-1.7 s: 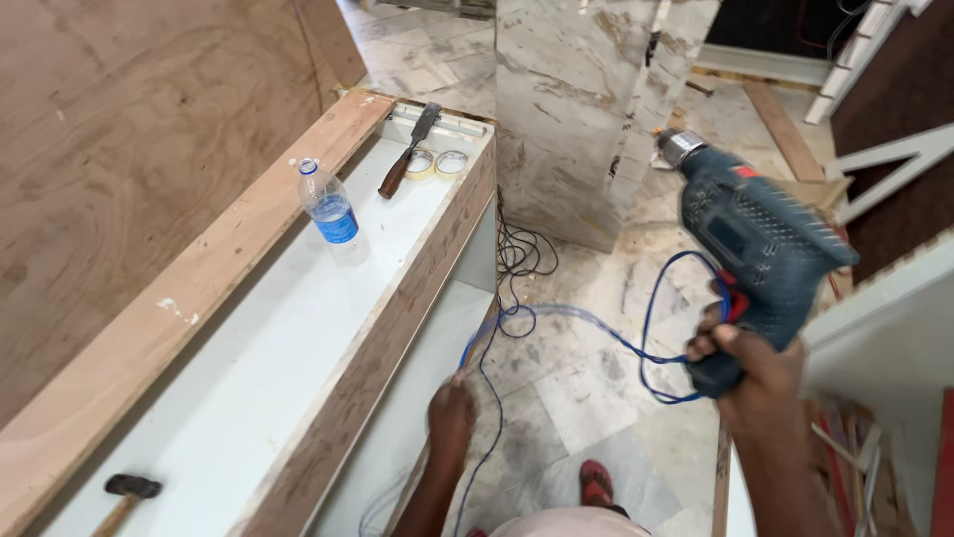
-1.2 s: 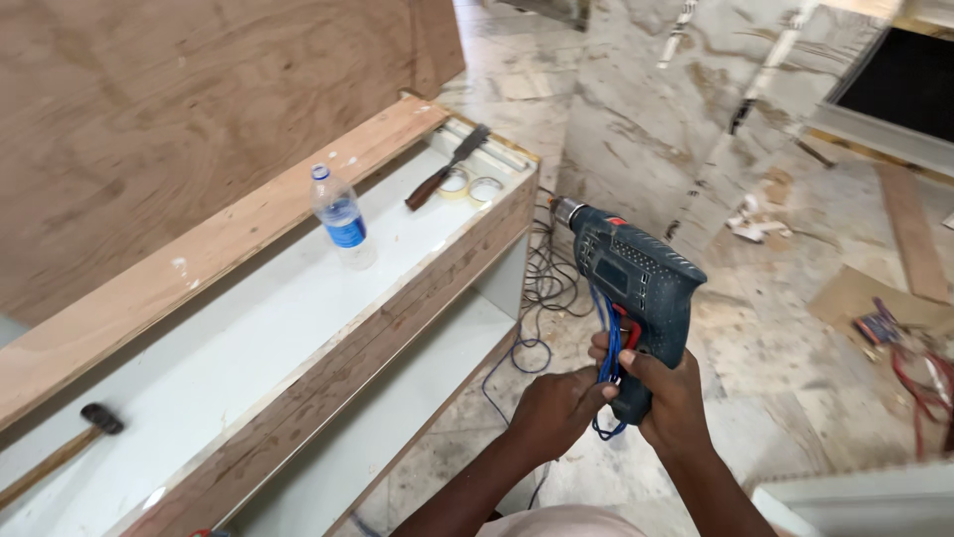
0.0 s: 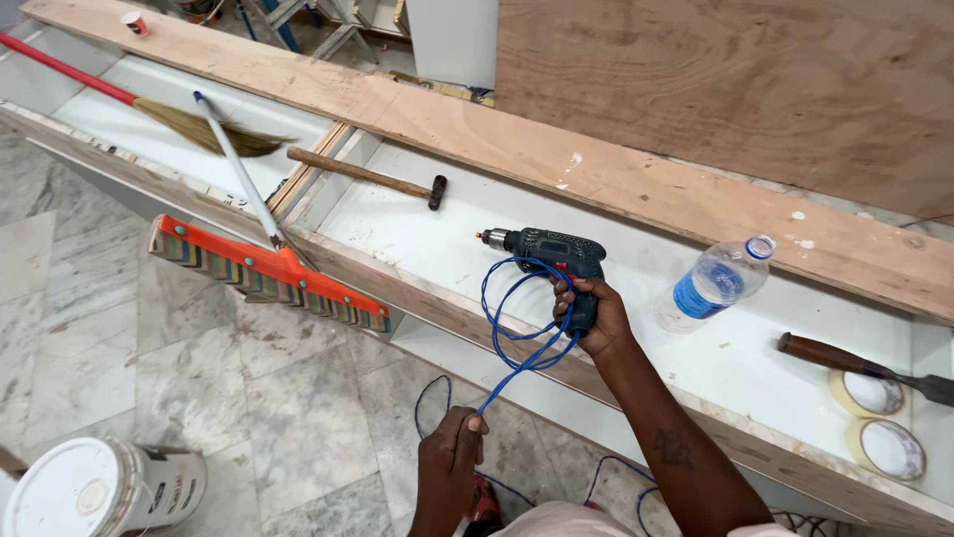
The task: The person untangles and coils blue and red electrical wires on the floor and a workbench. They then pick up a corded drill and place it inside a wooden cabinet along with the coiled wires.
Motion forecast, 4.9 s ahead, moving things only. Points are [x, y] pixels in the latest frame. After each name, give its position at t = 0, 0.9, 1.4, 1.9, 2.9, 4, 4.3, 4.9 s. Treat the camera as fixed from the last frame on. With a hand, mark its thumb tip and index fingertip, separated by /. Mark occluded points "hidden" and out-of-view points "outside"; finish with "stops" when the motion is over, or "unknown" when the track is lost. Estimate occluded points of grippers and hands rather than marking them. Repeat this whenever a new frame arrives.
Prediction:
dark teal corded drill: [558, 257] [581, 250] stops
blue and red spliced power cord: [519, 343] [493, 367] [654, 436] outside outside outside outside outside
left hand: [474, 414]/[484, 434] [516, 413]/[537, 429] [414, 278]/[451, 290] outside outside outside outside outside
right hand: [580, 282]/[557, 277] [598, 388]/[575, 394] outside outside outside outside outside outside

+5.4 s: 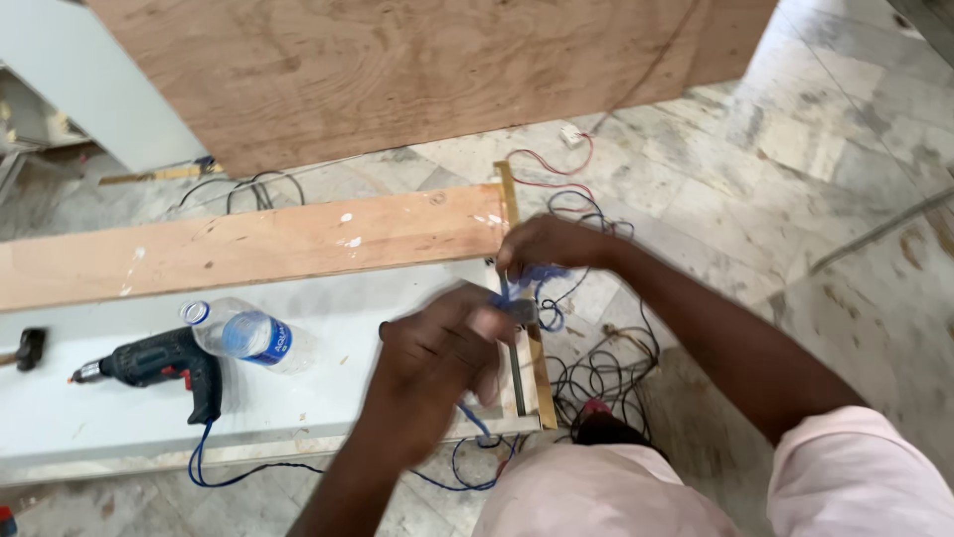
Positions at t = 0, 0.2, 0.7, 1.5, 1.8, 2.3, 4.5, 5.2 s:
blue and red spliced power cord: [519, 291] [545, 308] [597, 256] [495, 293] [606, 135] [587, 80] [648, 2] outside
wooden-handled chisel: [450, 323] [450, 322] [407, 337] [426, 352] stops
left hand: [490, 315]/[510, 340] [516, 338]/[536, 363] [596, 272]/[606, 301] [481, 361]/[467, 364] [627, 150]/[571, 102] [540, 51]/[506, 45] [657, 39]/[627, 13] [634, 28]/[632, 24]
right hand: [501, 259]/[498, 267] [468, 316]/[466, 310] [421, 323]/[417, 328] [577, 246]/[566, 273] [621, 95]/[615, 85] [659, 80]/[656, 71] outside outside

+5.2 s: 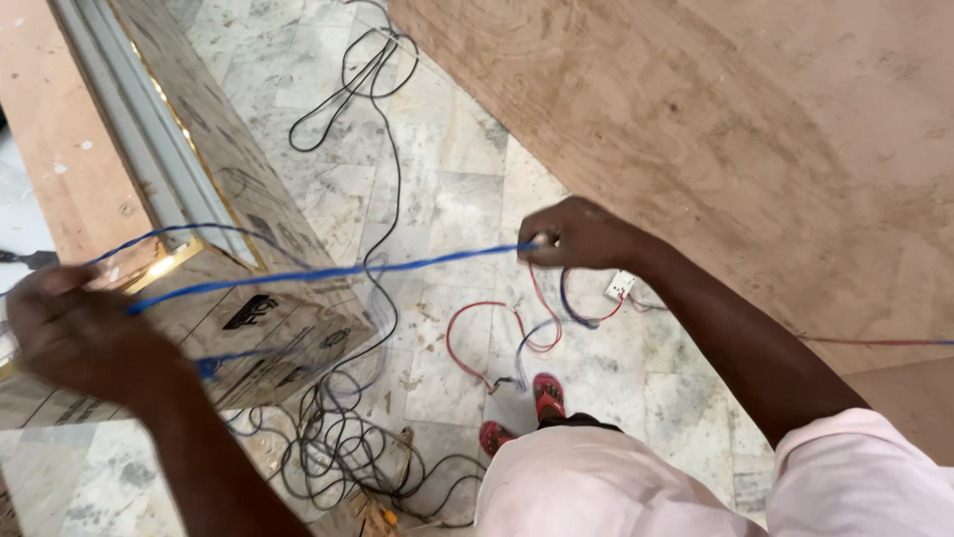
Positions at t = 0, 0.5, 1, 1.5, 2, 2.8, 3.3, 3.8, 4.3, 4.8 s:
blue and red spliced power cord: [358, 270] [503, 222] [476, 215] [410, 185] [467, 241] [494, 263] [532, 250] [554, 269] [348, 230] [307, 266]
left hand: [70, 283]/[94, 276] [512, 246]/[474, 203] [432, 228]/[370, 184] [248, 239]/[226, 236] [416, 246]/[422, 256] [398, 315]/[404, 297] [335, 295]/[277, 232] [535, 298]/[539, 304] [336, 382]/[266, 375] [273, 355]/[262, 327]
right hand: [528, 259]/[534, 251] [507, 232]/[508, 199] [547, 190]/[544, 171] [556, 184]/[562, 172] [521, 280]/[494, 234] [571, 275]/[573, 253] [659, 199]/[660, 190] [573, 240]/[577, 228] [457, 217]/[458, 226] [376, 213]/[350, 207]

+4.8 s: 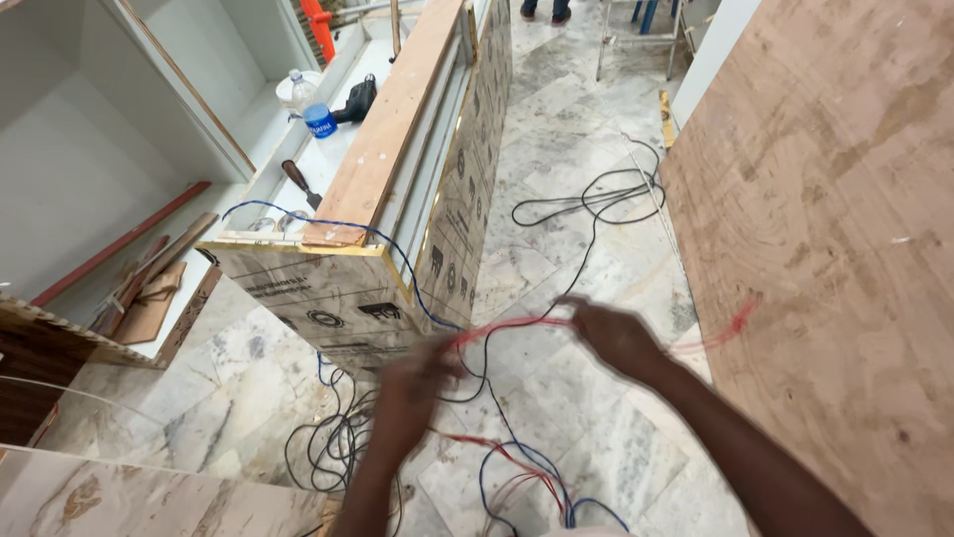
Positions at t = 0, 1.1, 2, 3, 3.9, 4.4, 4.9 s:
blue and red spliced power cord: [507, 325] [466, 242] [482, 284] [546, 238] [559, 290] [496, 269] [493, 252]
left hand: [443, 364]/[452, 341] [487, 253]/[497, 256] [460, 327]/[473, 342] [487, 355]/[483, 371] [463, 311]/[466, 302] [402, 315]/[408, 338] [430, 225]/[430, 224]
right hand: [578, 327]/[564, 309] [532, 233]/[525, 206] [502, 272]/[492, 292] [596, 87]/[604, 97] [555, 156]/[548, 175] [557, 207]/[567, 220] [498, 253]/[474, 246]

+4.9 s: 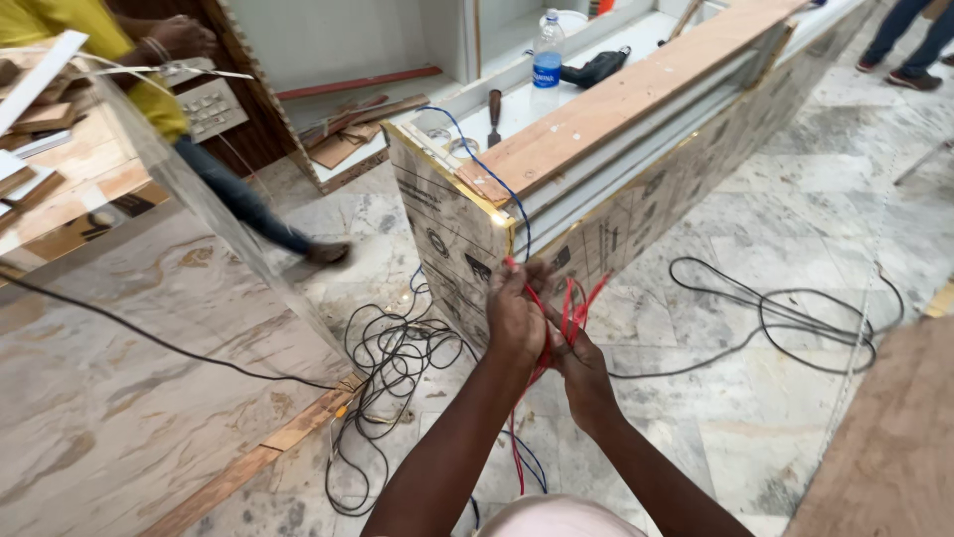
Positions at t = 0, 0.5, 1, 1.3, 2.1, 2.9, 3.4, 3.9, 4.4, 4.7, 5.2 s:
blue and red spliced power cord: [559, 328] [561, 320] [562, 327] [562, 339] [667, 350] [599, 350] [605, 329] [595, 353] [637, 327] [773, 266] [605, 338]
left hand: [520, 265]/[523, 262] [555, 287]/[552, 271] [533, 289]/[533, 281] [528, 301]/[537, 301] [439, 339]/[438, 358] [571, 327]/[587, 318] [607, 388]/[555, 324] [590, 321]/[583, 322] [563, 334]/[601, 341] [538, 441]/[534, 467] [528, 329]/[537, 340]
right hand: [557, 336]/[543, 311] [604, 304]/[594, 335] [601, 306]/[587, 324] [593, 323]/[575, 333] [721, 303]/[734, 301] [598, 337]/[576, 333] [642, 315]/[626, 328] [643, 335]/[631, 356] [742, 308]/[723, 322] [912, 236]/[886, 265] [630, 326]/[617, 346]

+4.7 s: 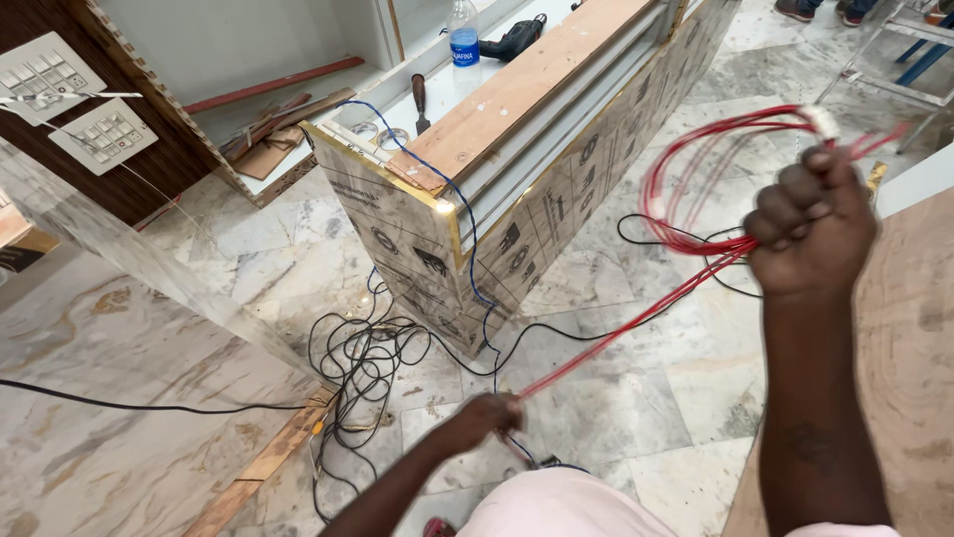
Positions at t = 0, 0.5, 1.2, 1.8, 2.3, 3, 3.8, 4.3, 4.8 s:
blue and red spliced power cord: [715, 201] [568, 295] [590, 297] [672, 249] [696, 262] [575, 298] [618, 252] [635, 271] [563, 306]
left hand: [517, 404]/[517, 429] [492, 297]/[503, 307] [579, 360]/[562, 351] [525, 384]/[518, 379] [447, 327]/[439, 357] [543, 282]/[523, 272] [572, 370]/[589, 374] [421, 325]/[428, 338] [578, 330]/[577, 337]
right hand: [837, 155]/[817, 187] [590, 279]/[580, 301] [634, 245]/[622, 262] [790, 197]/[772, 224] [734, 238]/[741, 251] [589, 286]/[573, 301] [727, 213]/[708, 246] [682, 244]/[683, 264] [592, 284]/[575, 298]

